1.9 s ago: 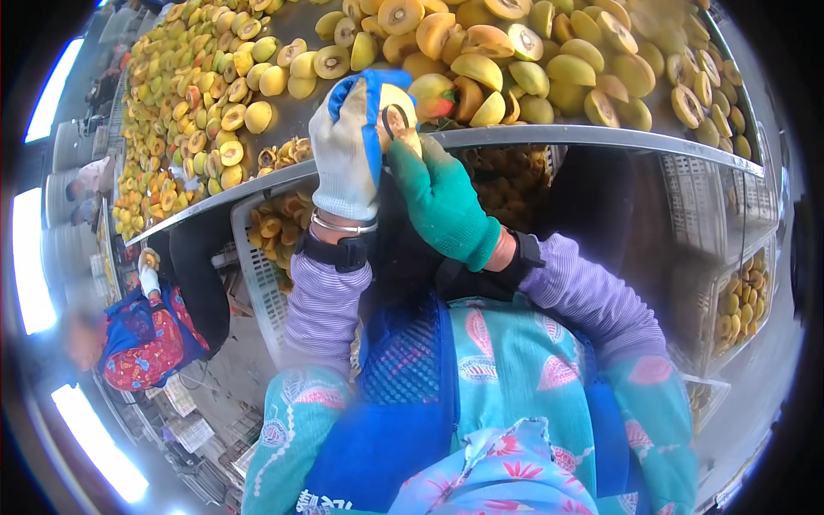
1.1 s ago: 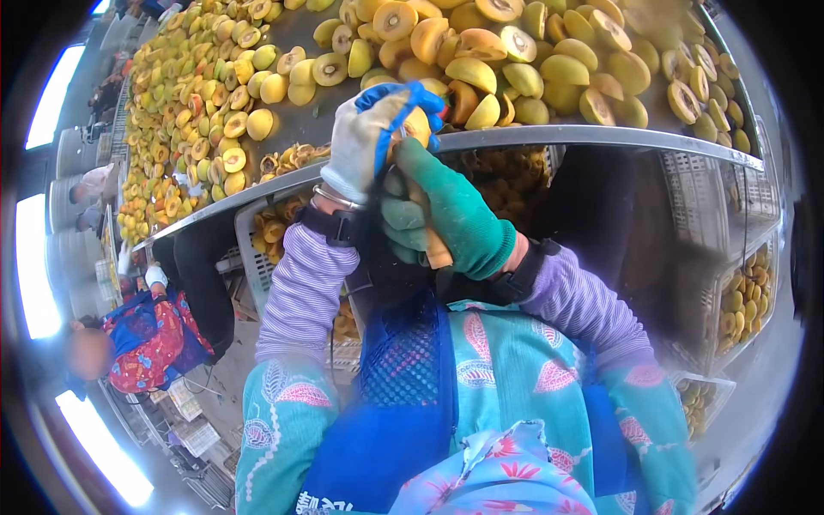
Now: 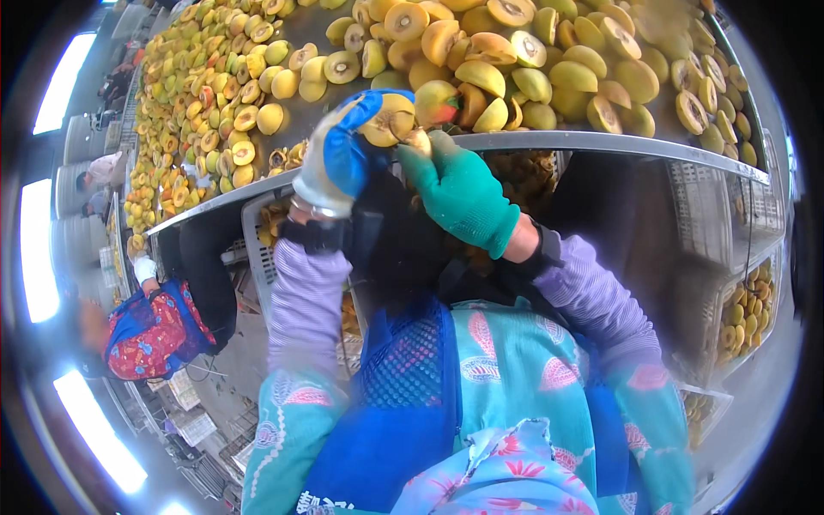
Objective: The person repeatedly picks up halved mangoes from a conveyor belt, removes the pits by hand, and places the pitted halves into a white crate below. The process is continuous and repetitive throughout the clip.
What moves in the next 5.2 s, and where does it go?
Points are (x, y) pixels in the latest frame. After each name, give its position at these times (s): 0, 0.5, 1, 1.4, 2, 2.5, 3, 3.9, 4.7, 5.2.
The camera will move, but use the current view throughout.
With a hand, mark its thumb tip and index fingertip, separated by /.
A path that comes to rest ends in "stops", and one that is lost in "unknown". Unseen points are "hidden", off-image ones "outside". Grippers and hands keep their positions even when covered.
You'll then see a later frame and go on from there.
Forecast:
wooden-handled pitting knife: (418, 144) (419, 153) (436, 216) (453, 231) (417, 140) (411, 146) (427, 160) (437, 225) (471, 223) (465, 194)
yellow fruit half: (388, 120) (407, 124) (419, 136) (302, 163) hidden hidden hidden hidden hidden hidden
yellow-green fruit half: (391, 82) (391, 82) (391, 82) (391, 82) (382, 122) (393, 126) (419, 132) (422, 141) (300, 209) hidden
left hand: (367, 98)/(394, 89) (379, 96)/(412, 101) (397, 104)/(423, 116) (320, 159)/(306, 155) (360, 103)/(381, 97) (385, 117)/(391, 104) (411, 120)/(416, 93) (430, 134)/(431, 109) (306, 185)/(298, 188) (384, 136)/(390, 104)
right hand: (401, 156)/(420, 163) (400, 165)/(416, 172) (413, 158)/(405, 204) (438, 186)/(433, 226) (403, 159)/(424, 160) (391, 156)/(405, 166) (404, 169)/(411, 180) (412, 147)/(403, 198) (455, 179)/(446, 216) (452, 155)/(441, 190)

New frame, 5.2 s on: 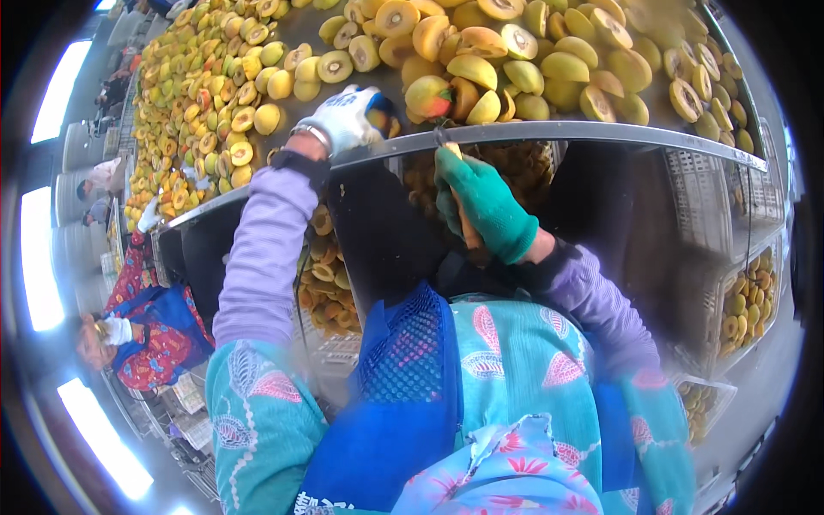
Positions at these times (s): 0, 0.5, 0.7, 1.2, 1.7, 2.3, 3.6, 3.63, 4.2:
wooden-handled pitting knife: (458, 191) (422, 142) (418, 148) (417, 154) (414, 219) (418, 151) (442, 107) (447, 104) (434, 147)
yellow fruit half with red blush: (382, 121) (397, 130) (402, 131) (408, 128) (371, 155) hidden hidden hidden hidden
yellow fruit half: (335, 66) (335, 66) (335, 66) (335, 66) (335, 66) (350, 96) (403, 129) (401, 133) (419, 130)
left hand: (378, 137)/(383, 106) (371, 103)/(414, 95) (409, 115)/(413, 103) (398, 99)/(421, 100) (356, 119)/(397, 129) (354, 91)/(340, 75) (396, 117)/(399, 93) (396, 120)/(397, 94) (425, 129)/(418, 103)
right hand: (444, 153)/(435, 187) (405, 158)/(428, 161) (401, 163)/(426, 167) (398, 164)/(398, 181) (389, 165)/(401, 211) (403, 158)/(409, 171) (431, 104)/(422, 130) (431, 110)/(424, 133) (420, 156)/(418, 168)

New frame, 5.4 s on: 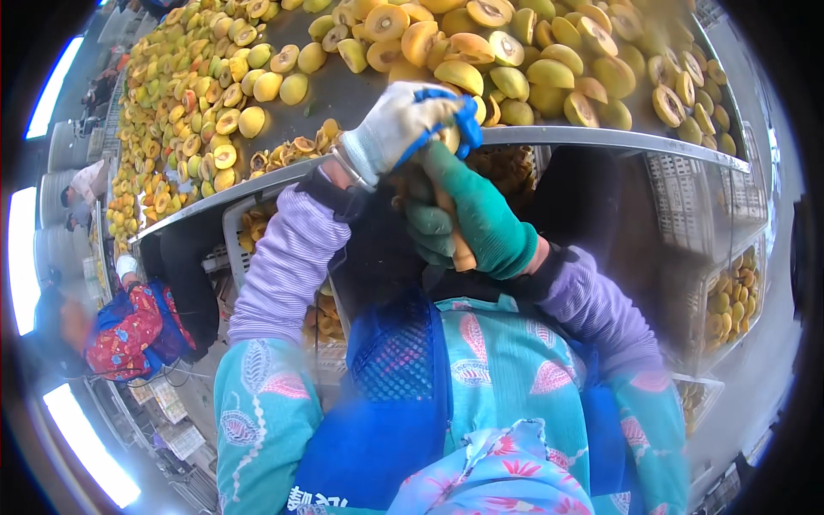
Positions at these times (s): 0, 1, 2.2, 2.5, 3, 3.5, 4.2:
wooden-handled pitting knife: (447, 209) (388, 137) hidden hidden hidden hidden hidden
yellow fruit half: (295, 88) (326, 110) hidden hidden hidden hidden (252, 307)
left hand: (458, 132)/(473, 127) (297, 97)/(330, 89) (291, 161)/(295, 160) (251, 170)/(265, 169) (327, 152)/(331, 151) (293, 163)/(302, 153) (268, 263)/(261, 245)
right hand: (429, 143)/(419, 192) (374, 153)/(394, 156) (330, 213)/(322, 188) (343, 195)/(327, 173) (336, 184)/(331, 195) (350, 170)/(348, 164) (265, 241)/(280, 241)

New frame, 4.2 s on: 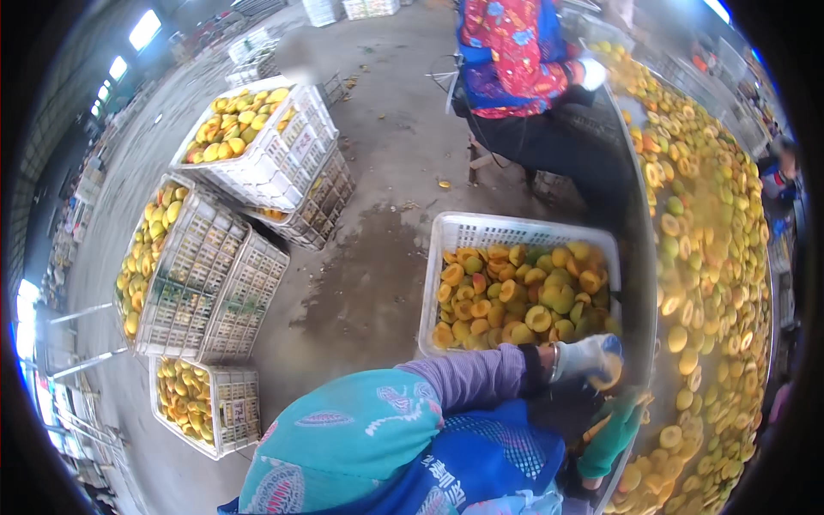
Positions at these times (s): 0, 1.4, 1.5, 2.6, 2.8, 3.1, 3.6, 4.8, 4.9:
wooden-handled pitting knife: hidden (609, 460) (607, 463) (589, 473) (587, 477) (598, 473) (633, 455) (613, 496) (614, 495)
yellow fruit half: (605, 371) (638, 442) (635, 445) hidden hidden hidden hidden hidden hidden
yellow fruit half with leaf: (677, 339) (677, 339) (677, 339) (677, 339) (677, 339) (672, 328) (649, 447) (643, 479) (644, 479)
left hand: (615, 378)/(624, 364) (657, 434)/(647, 438) (656, 435)/(645, 440) (552, 320)/(558, 302) (562, 290)/(558, 268) (674, 340)/(676, 317) (649, 438)/(653, 434) (663, 456)/(643, 473) (663, 454)/(644, 471)
right hand: (632, 390)/(621, 389) (637, 448)/(616, 449) (636, 450)/(615, 451) (607, 467)/(589, 466) (606, 468)/(586, 465) (617, 464)/(603, 460) (634, 454)/(624, 452) (635, 483)/(623, 492) (635, 482)/(623, 491)

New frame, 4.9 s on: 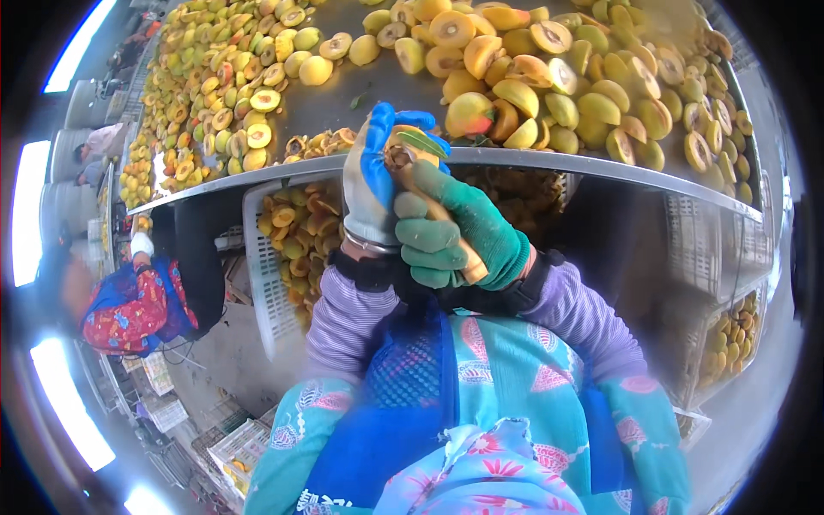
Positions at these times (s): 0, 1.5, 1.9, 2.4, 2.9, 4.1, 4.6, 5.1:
wooden-handled pitting knife: (440, 215) (468, 187) (493, 214) (420, 142) (459, 125) (469, 225) (464, 219) (488, 215)
yellow fruit half with leaf: (412, 151) (447, 152) hidden hidden hidden hidden hidden hidden
yellow fruit half: (315, 70) (315, 70) (315, 70) (355, 104) (415, 145) (451, 125) (459, 144) (492, 140)
left hand: (381, 112)/(427, 127) (412, 110)/(463, 113) (313, 121)/(295, 124) (332, 88)/(360, 79) (424, 146)/(419, 116) (452, 124)/(444, 119) (462, 113)/(468, 120) (500, 101)/(504, 121)
right hand: (423, 163)/(423, 207) (451, 164)/(447, 200) (475, 192)/(469, 215) (410, 159)/(417, 162) (435, 147)/(446, 154) (446, 162)/(442, 202) (441, 159)/(435, 201) (480, 142)/(467, 180)

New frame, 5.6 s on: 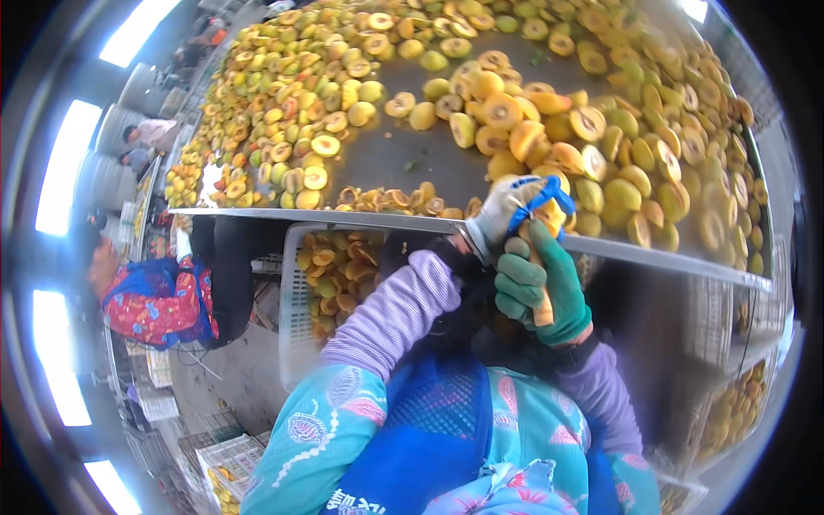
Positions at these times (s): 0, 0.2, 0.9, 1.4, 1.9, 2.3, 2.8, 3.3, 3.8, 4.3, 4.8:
wooden-handled pitting knife: (537, 273) (532, 276) (520, 312) (521, 237) (504, 215) (496, 225) (498, 237) (504, 231) (518, 235) (510, 230) (514, 274)
yellow fruit half: (546, 212) (531, 213) (325, 278) hidden hidden hidden hidden hidden hidden hidden hidden
yellow fruit half: (463, 129) (463, 129) (463, 129) (462, 150) (472, 205) (488, 215) (501, 218) (505, 213) (488, 200) (498, 215) (522, 223)
left hand: (551, 183)/(565, 205) (516, 171)/(544, 194) (342, 261)/(337, 253) (472, 148)/(471, 136) (477, 216)/(479, 181) (493, 206)/(494, 188) (490, 184)/(500, 190) (499, 186)/(507, 181) (486, 199)/(486, 171) (506, 215)/(505, 182) (524, 212)/(529, 192)
right hand: (538, 223)/(526, 249) (527, 227)/(515, 259) (514, 280)/(510, 307) (509, 240)/(509, 248) (488, 227)/(504, 231) (481, 238)/(504, 240) (480, 243)/(488, 245) (493, 234)/(487, 244) (515, 230)/(511, 240) (501, 232)/(496, 238) (506, 232)/(486, 254)

